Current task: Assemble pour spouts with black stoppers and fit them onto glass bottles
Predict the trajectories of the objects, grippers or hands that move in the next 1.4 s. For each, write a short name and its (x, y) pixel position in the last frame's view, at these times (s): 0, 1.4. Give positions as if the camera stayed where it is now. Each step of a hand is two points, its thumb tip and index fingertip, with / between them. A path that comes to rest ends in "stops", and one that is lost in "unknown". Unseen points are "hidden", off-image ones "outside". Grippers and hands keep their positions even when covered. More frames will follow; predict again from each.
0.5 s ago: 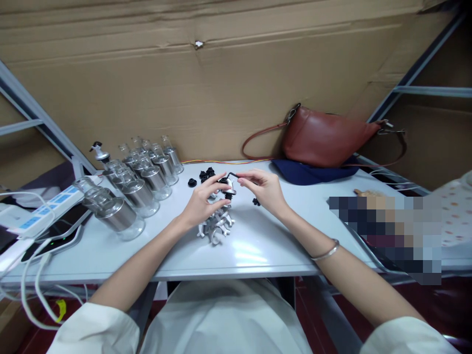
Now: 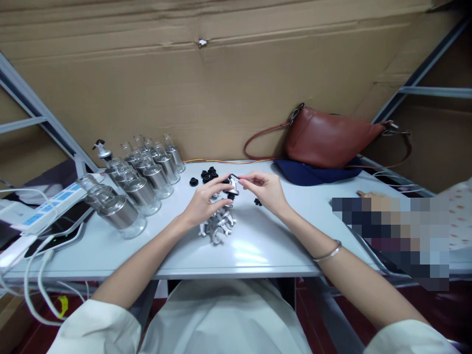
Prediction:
right hand: (239, 181)/(238, 181) (233, 193)/(235, 185)

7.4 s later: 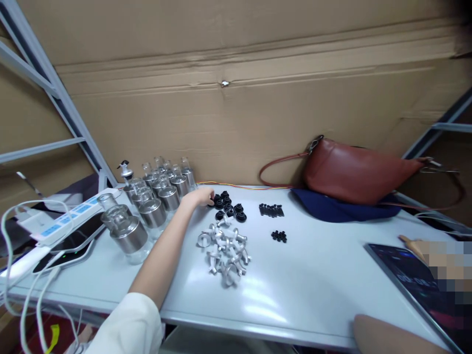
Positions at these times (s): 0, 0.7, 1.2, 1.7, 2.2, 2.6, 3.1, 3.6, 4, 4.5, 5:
silver pour spout with black lever and stopper: hidden hidden (282, 196) (255, 173) (268, 164) (269, 165) (292, 154) (285, 188) (276, 200) (278, 203) (271, 204)
glass bottle with steel sleeve: (168, 198) (168, 198) (168, 198) (168, 198) (168, 198) (172, 199) (269, 217) (262, 238) (264, 242) stops
left hand: (212, 203)/(213, 200) (216, 198)/(219, 193) (266, 203)/(268, 193) (257, 191)/(254, 180) (165, 180)/(168, 168) (171, 185)/(173, 177) (269, 200)/(269, 186) (276, 227)/(276, 208) (279, 229)/(293, 204) (271, 195)/(283, 217) (263, 196)/(281, 215)

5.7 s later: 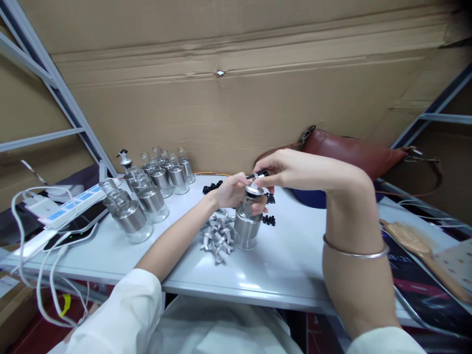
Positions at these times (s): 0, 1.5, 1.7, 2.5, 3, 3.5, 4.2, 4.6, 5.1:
silver pour spout with black lever and stopper: (255, 187) (259, 186) (228, 158) (175, 164) (170, 164) (164, 163) stops
glass bottle with steel sleeve: (247, 223) (251, 216) (224, 193) (174, 188) stops
silver pour spout: hidden hidden hidden hidden hidden hidden (218, 207) (232, 194) (241, 186)
left hand: (251, 182)/(266, 195) (265, 207)/(270, 193) (239, 175)/(241, 159) (179, 176)/(178, 167) (179, 166)/(185, 149) (214, 201)/(224, 205) (212, 203)/(219, 205) (229, 194)/(231, 194) (242, 182)/(242, 175)
right hand: (254, 185)/(265, 190) (257, 184)/(258, 183) (280, 149)/(278, 129) (296, 154)/(293, 150) unknown

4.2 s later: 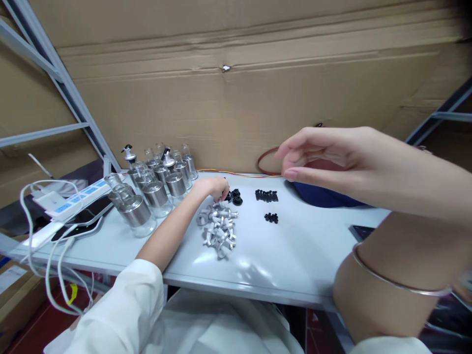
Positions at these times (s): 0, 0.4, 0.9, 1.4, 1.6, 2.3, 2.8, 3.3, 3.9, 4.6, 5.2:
silver pour spout: (221, 204) (235, 191) (245, 183) (246, 202) (245, 199) (238, 199) (237, 200) (238, 199) (243, 189) (248, 180) (246, 194)
small black spout tip: hidden hidden hidden hidden hidden hidden (268, 212) (261, 195) (246, 178) (251, 169) (252, 186)
left hand: (215, 200)/(222, 202) (233, 191)/(234, 190) (246, 179)/(246, 172) (246, 199)/(247, 200) (245, 198)/(243, 197) (238, 198)/(232, 194) (237, 198)/(233, 196) (236, 195)/(231, 193) (243, 187)/(237, 188) (249, 177)/(246, 177) (250, 189)/(249, 190)
right hand: (284, 172)/(285, 171) (259, 183)/(265, 187) (251, 184)/(254, 186) (245, 198)/(250, 202) (252, 196)/(253, 198) (276, 220)/(272, 211) (273, 218)/(269, 210) (271, 198)/(263, 196) (247, 183)/(249, 178) (252, 170)/(250, 169) (255, 189)/(237, 193)

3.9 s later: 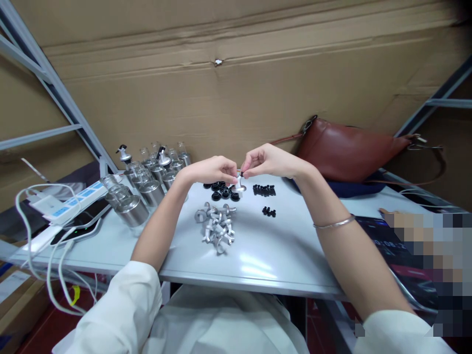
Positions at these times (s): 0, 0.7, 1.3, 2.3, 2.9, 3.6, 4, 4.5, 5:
silver pour spout: (240, 185) (244, 175) (242, 189) (241, 184) (249, 176) (251, 178) (253, 173) (241, 167) (242, 167)
small black spout tip: (242, 173) (246, 164) (248, 181) hidden hidden hidden hidden hidden hidden
black round stopper: hidden hidden hidden hidden hidden (225, 189) (224, 186) (235, 164) (234, 166)
left hand: (239, 183)/(234, 184) (245, 172)/(242, 172) (246, 184)/(245, 185) (240, 178)/(233, 185) (226, 185)/(229, 187) (222, 188)/(225, 190) (225, 180)/(226, 183) (233, 166)/(230, 165) (233, 175)/(233, 166)
right hand: (243, 178)/(245, 173) (247, 165)/(246, 164) (251, 184)/(234, 188) (241, 176)/(244, 180) (251, 171)/(262, 178) (253, 178)/(256, 179) (251, 170)/(257, 173) (239, 161)/(248, 165) (240, 161)/(247, 165)

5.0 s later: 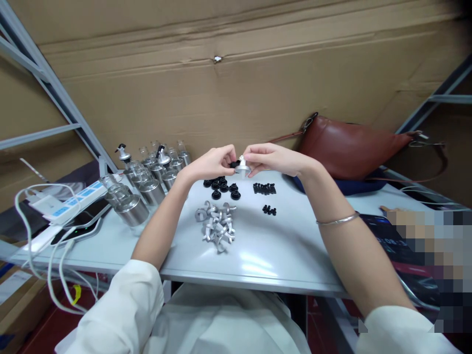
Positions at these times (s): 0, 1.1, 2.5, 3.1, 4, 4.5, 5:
silver pour spout: (243, 165) (243, 159) (238, 140) (244, 135) (264, 131) (253, 131) (251, 129)
black round stopper: (234, 164) (233, 159) (228, 141) (234, 136) (253, 135) stops
left hand: (233, 173)/(233, 164) (236, 169)/(229, 156) (229, 144)/(220, 139) (240, 142)/(224, 136) (257, 147)/(253, 133) (245, 142)/(246, 132) (248, 137)/(246, 129)
right hand: (240, 160)/(247, 163) (256, 159)/(255, 156) (243, 139)/(239, 141) (253, 134)/(246, 139) (265, 126)/(263, 138) (249, 143)/(243, 135) (249, 135)/(249, 131)

